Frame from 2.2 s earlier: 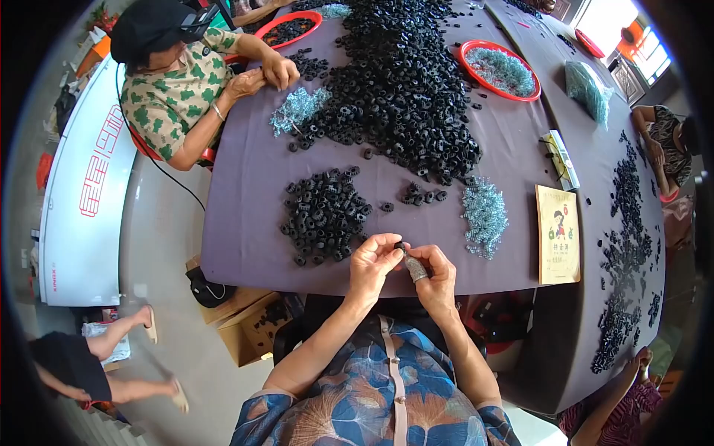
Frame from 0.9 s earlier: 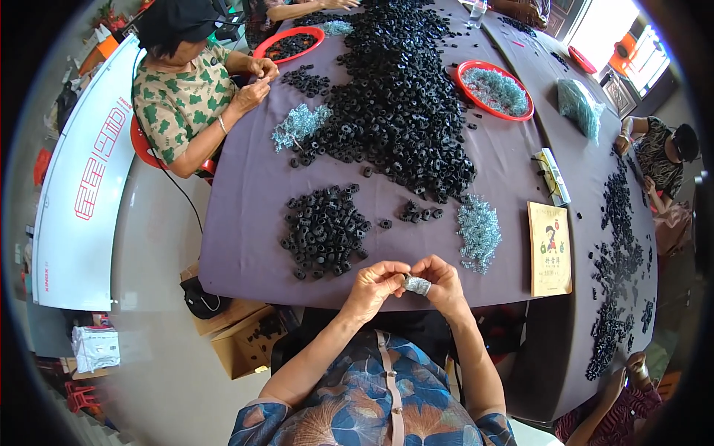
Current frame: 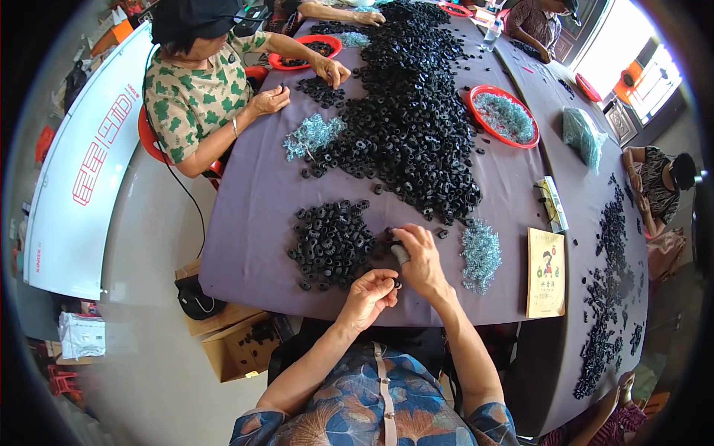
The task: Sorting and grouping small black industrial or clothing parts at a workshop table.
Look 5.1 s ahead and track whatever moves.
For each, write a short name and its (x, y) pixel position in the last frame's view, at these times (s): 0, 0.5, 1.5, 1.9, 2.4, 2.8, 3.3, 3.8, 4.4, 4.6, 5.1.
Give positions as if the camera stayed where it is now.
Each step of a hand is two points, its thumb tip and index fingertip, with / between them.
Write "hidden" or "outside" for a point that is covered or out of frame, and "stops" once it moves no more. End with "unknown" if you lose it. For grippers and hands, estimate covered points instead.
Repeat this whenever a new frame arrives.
black plastic ring part: (397, 284) (398, 283) (402, 283) (415, 273) (416, 277) stops
left hand: (390, 281)/(394, 274) (392, 280)/(397, 273) (396, 277)/(402, 273) (410, 266)/(415, 263) (410, 270)/(414, 265) stops
right hand: (401, 249)/(399, 232) (425, 220)/(428, 218) (421, 278)/(420, 269) (429, 283)/(430, 279) (420, 292)/(423, 285) stops

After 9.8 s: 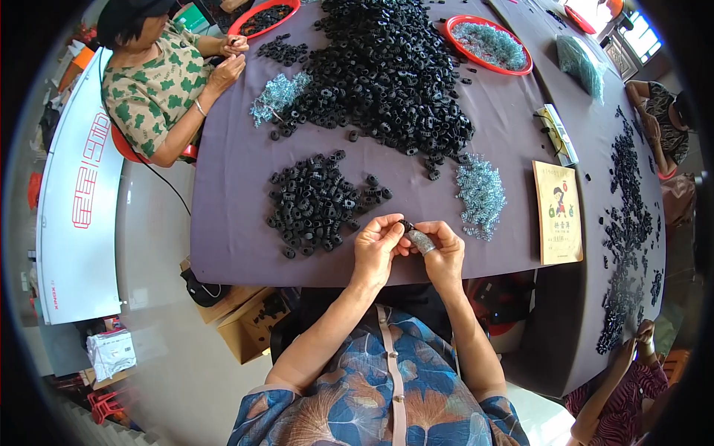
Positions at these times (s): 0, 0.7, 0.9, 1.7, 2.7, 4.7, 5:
left hand: (399, 224)/(401, 216) (401, 229)/(403, 221) (402, 230)/(404, 222) (402, 230)/(401, 224) (399, 231)/(400, 224) (405, 235)/(404, 230) (400, 232)/(401, 225)

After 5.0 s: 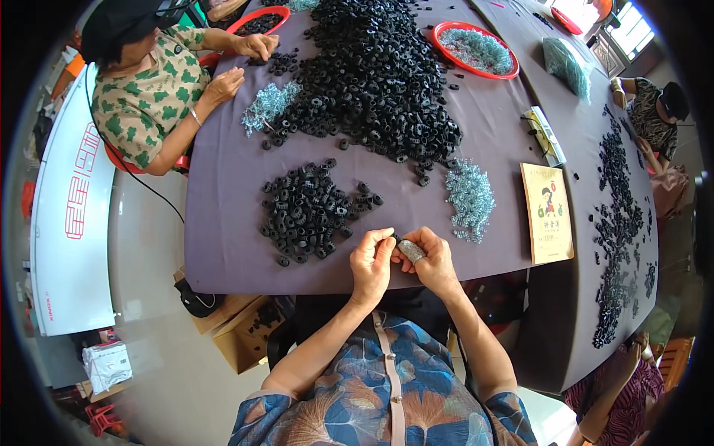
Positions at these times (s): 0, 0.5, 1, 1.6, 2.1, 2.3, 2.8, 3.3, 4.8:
black plastic ring part: (396, 239) (395, 240) (398, 241) (391, 238) (396, 239) (395, 243) (394, 245) (397, 254) (409, 250)
right hand: (409, 248)/(403, 245) (409, 251)/(407, 244) (409, 252)/(408, 247) (403, 249)/(401, 247) (405, 249)/(405, 246) (405, 252)/(406, 249) (405, 256)/(404, 251) (394, 263)/(404, 246) (395, 260)/(402, 246)

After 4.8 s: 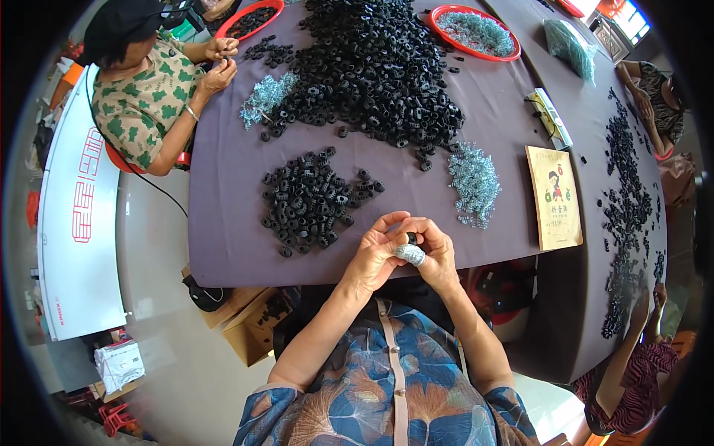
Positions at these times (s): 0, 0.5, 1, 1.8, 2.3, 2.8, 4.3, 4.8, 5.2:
black plastic ring part: (412, 237) (409, 236) (403, 237) (403, 236) (399, 236) hidden hidden hidden (407, 220)
left hand: (401, 237)/(405, 215) (399, 234)/(405, 213) (393, 230)/(402, 215) (392, 230)/(403, 217) (392, 228)/(403, 219) (411, 207)/(415, 209) (417, 190)/(421, 211) (419, 195)/(422, 213) (400, 190)/(419, 207)
right hand: (398, 247)/(404, 233) (398, 245)/(404, 231) (423, 233)/(426, 220) (426, 208)/(419, 200) (449, 206)/(434, 189) (443, 208)/(432, 195) (443, 219)/(430, 201) (432, 213)/(426, 207) (433, 207)/(429, 205)

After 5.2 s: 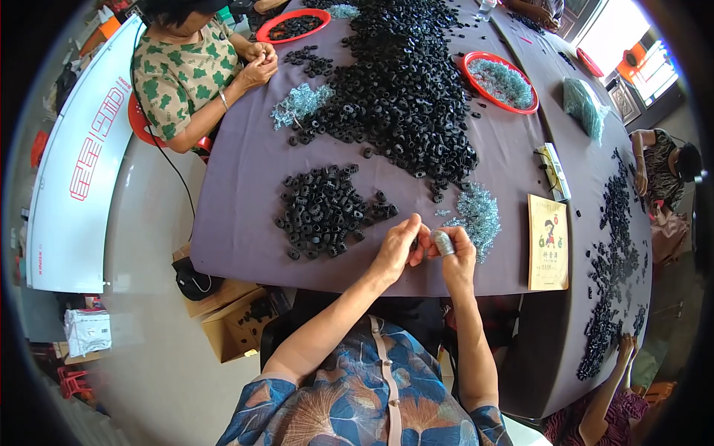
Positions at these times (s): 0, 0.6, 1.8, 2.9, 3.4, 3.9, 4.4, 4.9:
left hand: (412, 216)/(426, 234) (398, 220)/(418, 222) (403, 233)/(417, 233) (421, 247)/(415, 244) (423, 259)/(422, 239) (423, 263)/(423, 245) stops
right hand: (439, 236)/(435, 233) (440, 240)/(438, 235) (438, 243)/(434, 237) stops

